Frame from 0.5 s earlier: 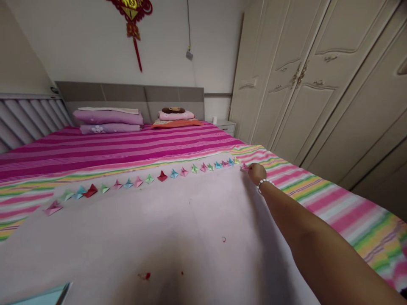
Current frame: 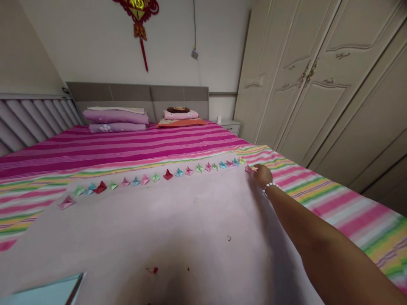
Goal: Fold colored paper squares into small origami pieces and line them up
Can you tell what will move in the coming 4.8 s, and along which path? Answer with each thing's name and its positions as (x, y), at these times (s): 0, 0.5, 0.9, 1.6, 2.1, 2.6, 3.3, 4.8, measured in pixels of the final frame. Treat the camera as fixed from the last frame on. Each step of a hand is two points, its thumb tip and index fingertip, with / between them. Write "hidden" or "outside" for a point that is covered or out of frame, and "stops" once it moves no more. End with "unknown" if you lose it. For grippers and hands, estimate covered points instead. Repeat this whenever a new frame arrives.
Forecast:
light blue paper square: (45, 292) (45, 292) (45, 292) (45, 292) (45, 292) (45, 292) outside outside
right hand: (252, 169)/(252, 167) (204, 278)/(195, 268) outside/(171, 301) outside/(172, 302) stops

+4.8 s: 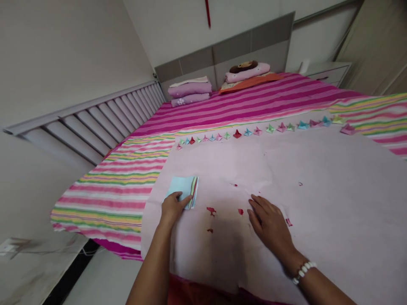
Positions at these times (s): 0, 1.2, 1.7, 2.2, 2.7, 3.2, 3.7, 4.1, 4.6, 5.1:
light blue paper square: (179, 189) (173, 184) (241, 219) (271, 268) (270, 301) (287, 281) (275, 259) (278, 253) (269, 267) (277, 255)
left hand: (190, 196)/(182, 194) (165, 191)/(166, 193) (219, 216)/(222, 213) (240, 242)/(242, 227) (223, 239)/(235, 245) (227, 221)/(228, 207) (270, 260)/(265, 257) (237, 225)/(253, 233) (260, 258)/(261, 246) (260, 286)/(246, 221)
right hand: (250, 210)/(247, 201) (249, 210)/(247, 201) (261, 224)/(252, 212) (284, 243)/(273, 230) (318, 262)/(298, 260) (278, 249)/(279, 247) (285, 240)/(284, 244) (288, 255)/(281, 254) (286, 249)/(276, 234) (286, 246)/(286, 250)

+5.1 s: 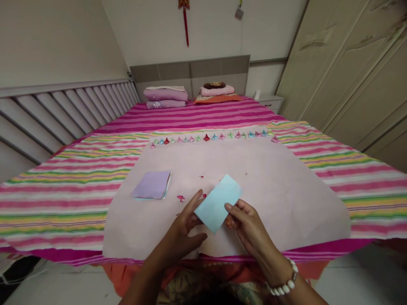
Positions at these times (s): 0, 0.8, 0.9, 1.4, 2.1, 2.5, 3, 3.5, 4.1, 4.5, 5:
light blue paper square: (218, 203) (221, 205) (222, 207) (214, 206) (224, 212) (219, 208) (218, 204) (217, 203) (222, 214) (221, 220) (216, 227)
left hand: (210, 233)/(204, 193) (209, 216)/(204, 205) (210, 214)/(201, 195) (205, 204)/(203, 212) (211, 213)/(210, 207) (211, 210)/(210, 206) (212, 216)/(209, 205) (207, 209)/(212, 208) (213, 210)/(212, 212) (216, 215)/(215, 219) (204, 198)/(203, 200)
right hand: (226, 204)/(228, 209) (216, 217)/(220, 221) (215, 215)/(220, 222) (225, 209)/(224, 206) (221, 202)/(224, 208) (221, 209)/(221, 197) (224, 215)/(221, 200) (227, 209)/(222, 206) (217, 210)/(216, 211) (212, 220)/(219, 226) (211, 229)/(229, 231)

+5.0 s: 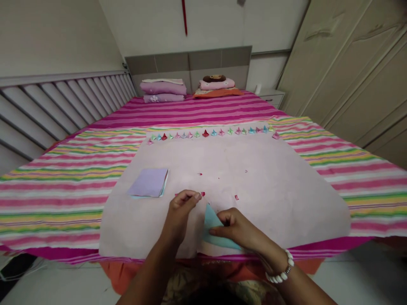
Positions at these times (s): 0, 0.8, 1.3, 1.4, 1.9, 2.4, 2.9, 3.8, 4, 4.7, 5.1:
light blue paper square: (215, 228) (214, 198) (206, 199) (209, 200) (210, 208) (217, 223) (218, 222) (212, 211) (213, 212) (215, 216) (218, 211)
left hand: (203, 197)/(202, 200) (209, 209)/(208, 218) (199, 207)/(197, 215) (201, 209)/(199, 217) (207, 211)/(211, 212) (209, 212)/(216, 217) (209, 211)/(216, 217) (211, 213)/(214, 207) (210, 212)/(213, 207) (206, 209)/(215, 202) (208, 205)/(217, 199)
right hand: (209, 230)/(228, 232) (212, 211)/(216, 218) (237, 193)/(230, 198) (229, 201)/(223, 201) (212, 212)/(216, 218) (215, 204)/(215, 210) (217, 203)/(217, 210) (217, 210)/(212, 211) (219, 211)/(212, 206) (221, 211)/(213, 201) (225, 207)/(217, 201)

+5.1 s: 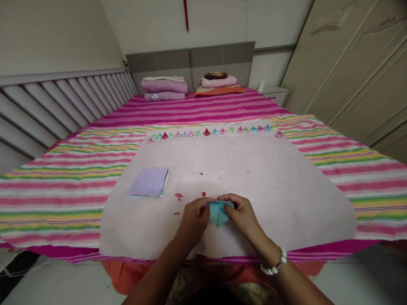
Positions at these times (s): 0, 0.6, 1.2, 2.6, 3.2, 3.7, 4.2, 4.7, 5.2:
light blue paper square: (219, 212) (223, 211) (215, 200) (220, 205) (221, 204) (219, 205) stops
left hand: (208, 206)/(218, 200) (218, 225)/(225, 213) (214, 205)/(210, 207) (215, 207)/(212, 214) (215, 213)/(220, 203) (219, 214)/(218, 199) (211, 211)/(220, 211) (216, 223)/(221, 211) (218, 206)/(216, 211)
right hand: (225, 208)/(217, 202) (228, 205)/(224, 207) (222, 204)/(220, 205) (220, 210)/(224, 214) (221, 212)/(224, 215) (219, 211)/(223, 217) (222, 214)/(222, 215) stops

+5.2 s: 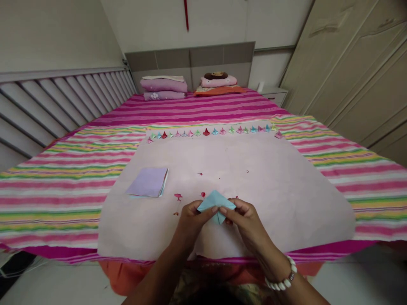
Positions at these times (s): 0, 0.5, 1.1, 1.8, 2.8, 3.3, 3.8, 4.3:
light blue paper square: (216, 205) (217, 202) (216, 204) (220, 213) (218, 217) (216, 218) (213, 215) (216, 204)
left hand: (218, 207)/(216, 211) (204, 196)/(207, 200) (216, 211)/(216, 219) (215, 211)/(224, 218) (209, 212)/(215, 209) (217, 212)/(212, 212) (220, 215)/(210, 192) (219, 210)/(217, 220)
right hand: (219, 209)/(223, 214) (224, 204)/(225, 211) (230, 217)/(223, 193) (224, 213)/(225, 213) (225, 213)/(224, 208) (223, 215)/(226, 216) (217, 211)/(219, 214) (222, 202)/(223, 208)

